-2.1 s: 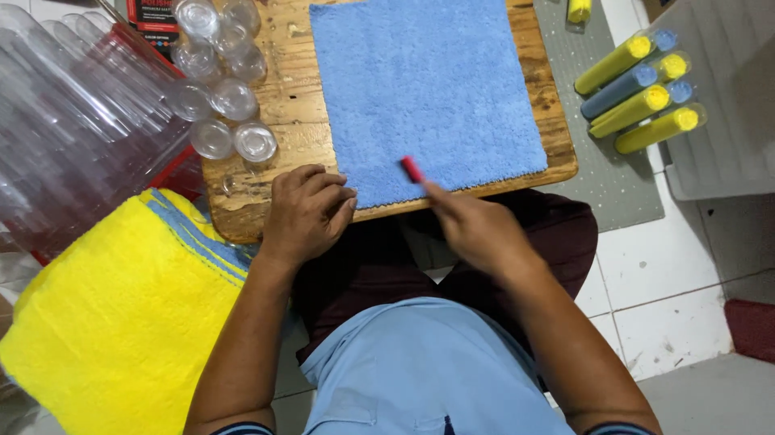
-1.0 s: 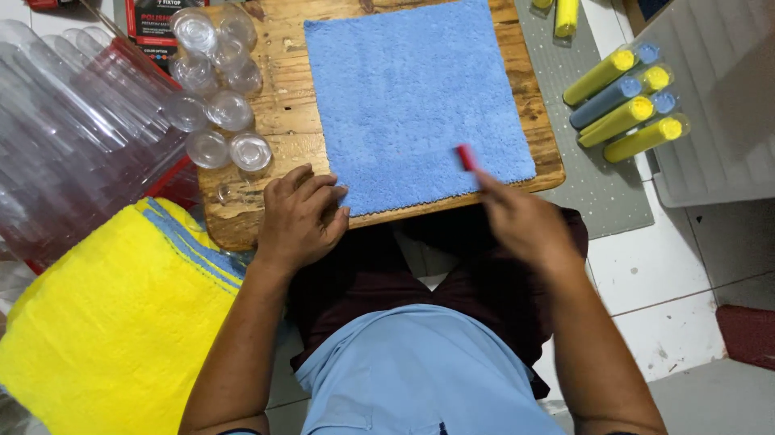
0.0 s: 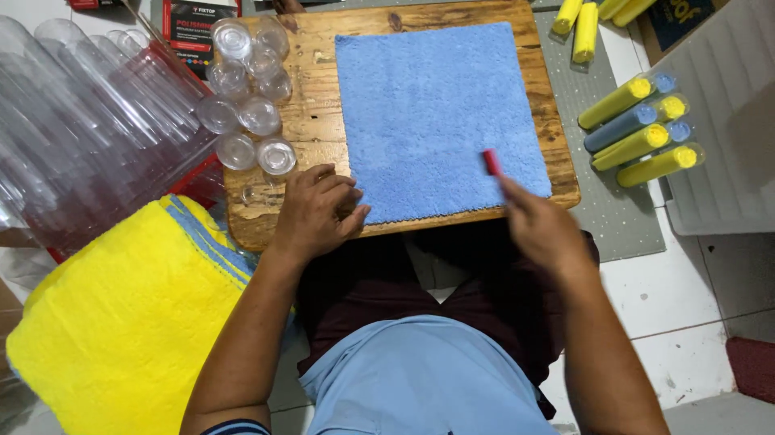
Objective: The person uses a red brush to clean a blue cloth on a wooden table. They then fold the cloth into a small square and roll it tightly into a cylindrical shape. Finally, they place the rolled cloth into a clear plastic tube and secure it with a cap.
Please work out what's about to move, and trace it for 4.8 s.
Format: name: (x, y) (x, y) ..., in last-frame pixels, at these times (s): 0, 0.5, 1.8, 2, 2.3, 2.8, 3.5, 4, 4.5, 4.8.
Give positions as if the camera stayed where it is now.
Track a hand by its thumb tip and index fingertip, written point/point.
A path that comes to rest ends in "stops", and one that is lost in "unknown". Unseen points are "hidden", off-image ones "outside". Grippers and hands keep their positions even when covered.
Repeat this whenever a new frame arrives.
red brush: (493, 167) (392, 168) (418, 156) (514, 149) (505, 129) (407, 146) (400, 135) (471, 139) (397, 129) (393, 137)
left hand: (366, 206)/(359, 197) (371, 200)/(365, 186) (369, 199)/(360, 178) (368, 198)/(361, 177) (368, 184)/(361, 172) (365, 183)/(357, 166) (366, 177)/(361, 158) (369, 180)/(364, 159) (363, 170)/(359, 156) (362, 175)/(357, 160)
right hand: (519, 211)/(501, 179) (421, 210)/(400, 178) (440, 191)/(420, 166) (536, 191)/(521, 164) (519, 176)/(511, 148) (428, 181)/(409, 158) (420, 179)/(405, 146) (489, 173)/(473, 151) (422, 169)/(405, 139) (416, 170)/(398, 149)

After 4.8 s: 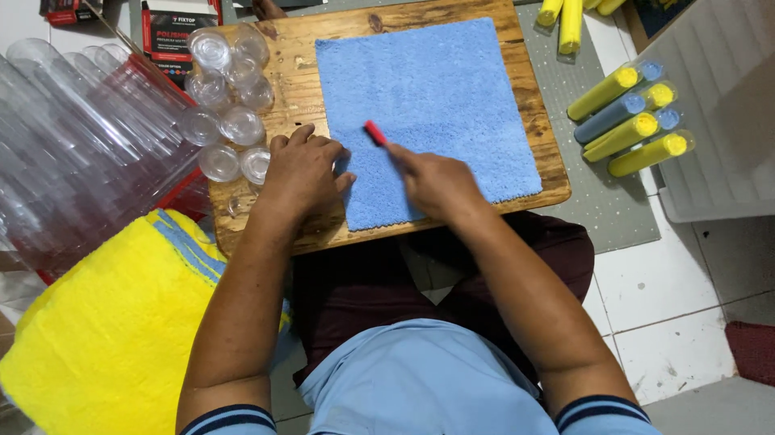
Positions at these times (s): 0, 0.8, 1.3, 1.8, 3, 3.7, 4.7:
red brush: (379, 138) (371, 126) (458, 113) (387, 107) (364, 111) (530, 81) (515, 80)
left hand: (350, 177)/(344, 162) (350, 168)/(344, 154) (351, 168)/(346, 149) (351, 153)/(345, 133) (348, 147)/(341, 134) (350, 148)/(342, 133) (343, 138)/(337, 124)
right hand: (404, 170)/(385, 149) (403, 165)/(384, 142) (481, 147)/(464, 126) (419, 147)/(398, 120) (390, 147)/(369, 120) (538, 113)/(531, 86) (525, 111)/(518, 84)

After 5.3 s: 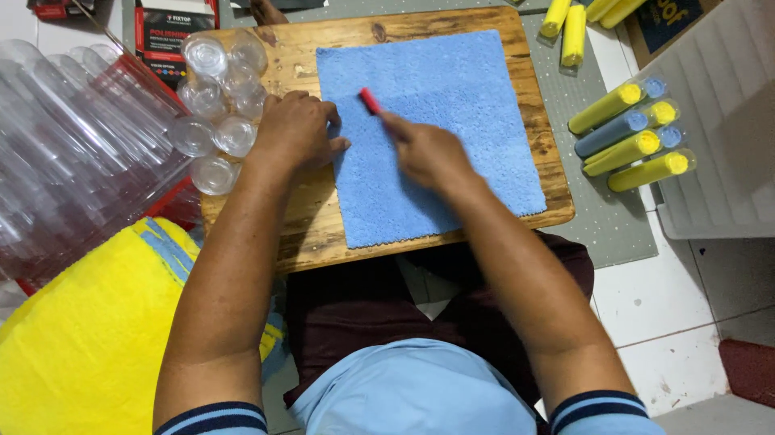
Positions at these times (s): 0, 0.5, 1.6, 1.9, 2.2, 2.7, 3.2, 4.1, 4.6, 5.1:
red brush: (373, 106) (507, 70) (405, 71) (363, 87) (491, 75) (346, 78) (499, 67) (492, 58) (347, 55) (505, 42)
left hand: (342, 141)/(335, 129) (345, 138)/(338, 125) (349, 122)/(343, 106) (342, 129)/(338, 113) (345, 130)/(339, 114) (339, 116)/(335, 102) (343, 118)/(337, 103) (342, 108)/(333, 96) (346, 96)/(336, 82) (346, 98)/(337, 83)
right hand: (399, 139)/(384, 117) (518, 116)/(509, 81) (425, 111)/(406, 87) (385, 126)/(364, 101) (503, 112)/(493, 88) (364, 115)/(348, 91) (511, 99)/(504, 77) (504, 93)/(493, 71) (368, 97)/(352, 75) (515, 73)/(506, 51)

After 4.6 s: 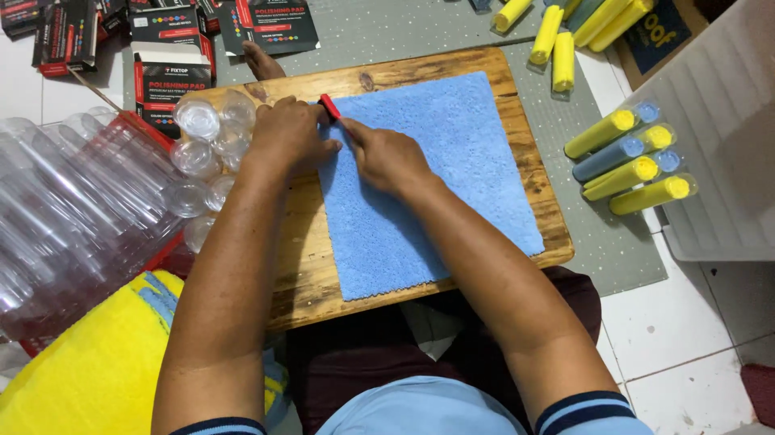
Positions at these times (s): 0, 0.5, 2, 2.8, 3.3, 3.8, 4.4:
red brush: (333, 111) (492, 83) (288, 234) stops
blue cloth: (426, 181) (426, 185) (424, 190) (427, 190) (424, 204) (421, 180) (415, 155)
left hand: (337, 143)/(327, 129) (337, 145)/(328, 130) (366, 297)/(358, 280) (356, 298)/(357, 298) (352, 313)/(366, 298) (348, 243)/(345, 235) (326, 126)/(320, 122)
right hand: (357, 146)/(341, 125) (505, 111)/(494, 90) (453, 265)/(449, 248) (530, 251)/(523, 249) (534, 277)/(525, 272) (558, 210)/(543, 202) (479, 98)/(475, 88)

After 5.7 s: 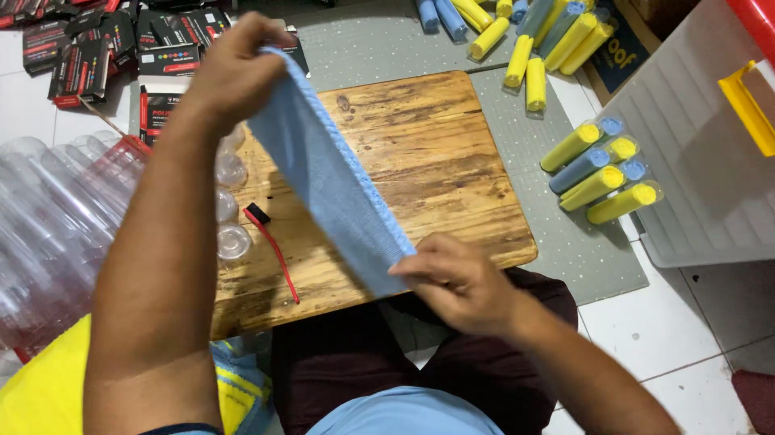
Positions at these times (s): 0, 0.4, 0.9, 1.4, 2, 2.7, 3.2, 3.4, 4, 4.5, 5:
blue cloth: (333, 175) (385, 203) (400, 197) (398, 185) (396, 180) (387, 183) (389, 188) (390, 188) (389, 188) (385, 195) (384, 195)
left hand: (272, 66)/(291, 44) (396, 118)/(411, 91) (414, 116)/(411, 87) (373, 149)/(372, 127) (374, 148)/(372, 126) (393, 237)/(391, 204) (371, 280)/(385, 257) (372, 281)/(379, 266) (376, 271)/(376, 258) (373, 271)/(371, 257) (362, 242)/(358, 232)
right hand: (410, 280)/(394, 272) (416, 275)/(414, 262) (437, 268)/(440, 250) (347, 250)/(344, 211) (356, 218)/(358, 191) (405, 243)/(403, 211) (418, 279)/(411, 243) (418, 279)/(412, 242) (429, 272)/(419, 243) (438, 265)/(427, 253) (440, 236)/(441, 230)

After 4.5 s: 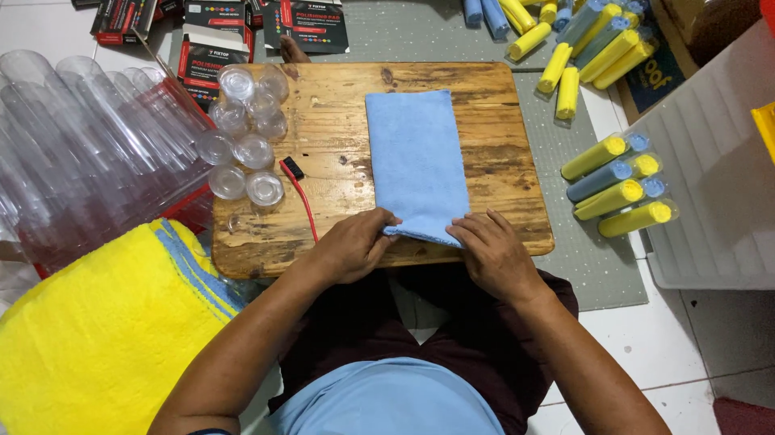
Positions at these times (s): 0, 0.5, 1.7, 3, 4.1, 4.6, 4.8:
blue cloth: (417, 168) (417, 167) (417, 149) (409, 156) stops
clear plastic tube: hidden hidden hidden hidden outside (192, 119) (308, 168)
left hand: (395, 239)/(394, 225) (390, 208)/(385, 199) (405, 177)/(407, 148) (355, 197)/(351, 178) outside (223, 153)/(175, 103) (335, 182)/(331, 149)
right hand: (456, 244)/(447, 230) (463, 216)/(464, 210) (406, 169)/(406, 146) (390, 153)/(393, 129) (18, 155)/outside (260, 164)/(214, 157) (346, 207)/(333, 198)

